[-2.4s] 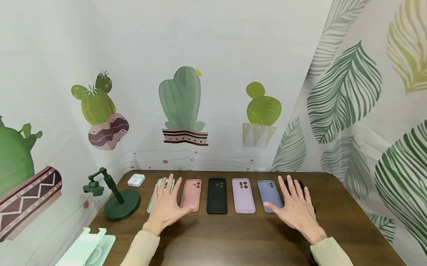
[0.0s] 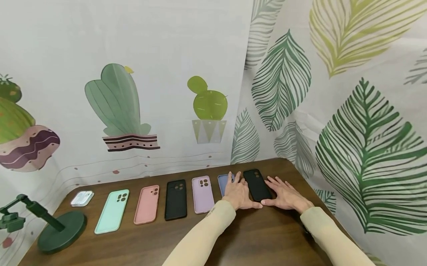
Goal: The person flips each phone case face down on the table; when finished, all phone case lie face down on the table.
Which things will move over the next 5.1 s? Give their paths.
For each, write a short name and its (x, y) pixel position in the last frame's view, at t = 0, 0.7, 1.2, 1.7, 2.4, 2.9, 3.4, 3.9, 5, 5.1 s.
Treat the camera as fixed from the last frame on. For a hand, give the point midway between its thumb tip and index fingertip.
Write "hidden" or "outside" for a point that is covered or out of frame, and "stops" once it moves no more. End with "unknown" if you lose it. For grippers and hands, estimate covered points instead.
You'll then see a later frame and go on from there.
left hand: (255, 195) (256, 198) (260, 191) (261, 181) (260, 183) (261, 187) (260, 187) (258, 194) (256, 193) (252, 191)

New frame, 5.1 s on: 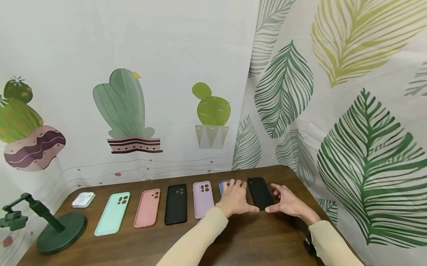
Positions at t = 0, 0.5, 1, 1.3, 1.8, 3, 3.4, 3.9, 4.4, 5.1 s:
left hand: (253, 197) (229, 199) (227, 204) (228, 207) (229, 207) (239, 198) (231, 187) (229, 197) (231, 207) (228, 211)
right hand: (269, 198) (248, 202) (240, 204) (239, 204) (240, 204) (235, 200) (233, 212) (236, 213) (238, 210) (241, 206)

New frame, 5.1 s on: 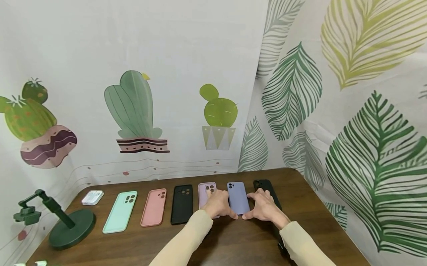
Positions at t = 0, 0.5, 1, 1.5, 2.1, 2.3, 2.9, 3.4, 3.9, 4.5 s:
left hand: (234, 212) (232, 204) (204, 206) (204, 212) (204, 213) (205, 214) (209, 214) (213, 214) (209, 195) (209, 199)
right hand: (246, 208) (245, 203) (222, 209) (216, 212) (216, 210) (216, 210) (219, 210) (218, 207) (212, 206) (209, 209)

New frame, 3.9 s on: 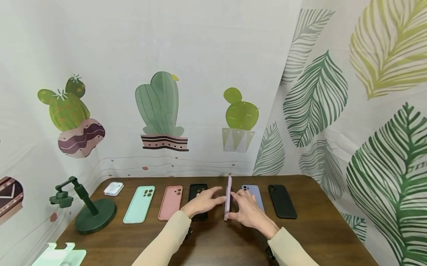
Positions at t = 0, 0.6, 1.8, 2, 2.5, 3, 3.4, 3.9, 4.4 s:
left hand: (225, 195) (225, 199) (220, 208) (220, 212) (221, 216) (222, 217) (212, 206) (192, 209) (190, 212)
right hand: (228, 206) (226, 208) (228, 216) (230, 216) (232, 217) (234, 218) (227, 212) (208, 214) (204, 214)

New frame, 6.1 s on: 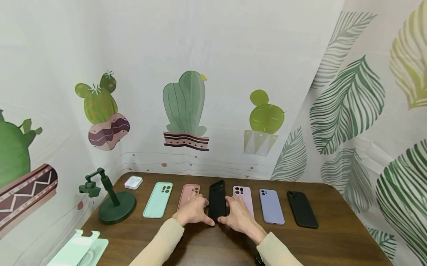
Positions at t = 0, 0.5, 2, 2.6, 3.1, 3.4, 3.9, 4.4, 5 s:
left hand: (212, 216) (213, 209) (210, 196) (206, 202) (206, 210) (208, 212) (210, 215) (211, 216) (203, 209)
right hand: (223, 209) (222, 208) (212, 215) (214, 215) (217, 219) (219, 220) (222, 220) (222, 220) (213, 211)

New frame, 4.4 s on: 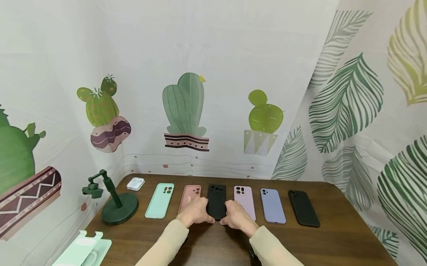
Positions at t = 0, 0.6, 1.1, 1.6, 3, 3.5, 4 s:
left hand: (212, 216) (204, 209) (184, 211) (183, 209) (185, 213) (187, 217) (194, 206)
right hand: (224, 220) (214, 211) (199, 215) (191, 217) (193, 216) (195, 214) (193, 208)

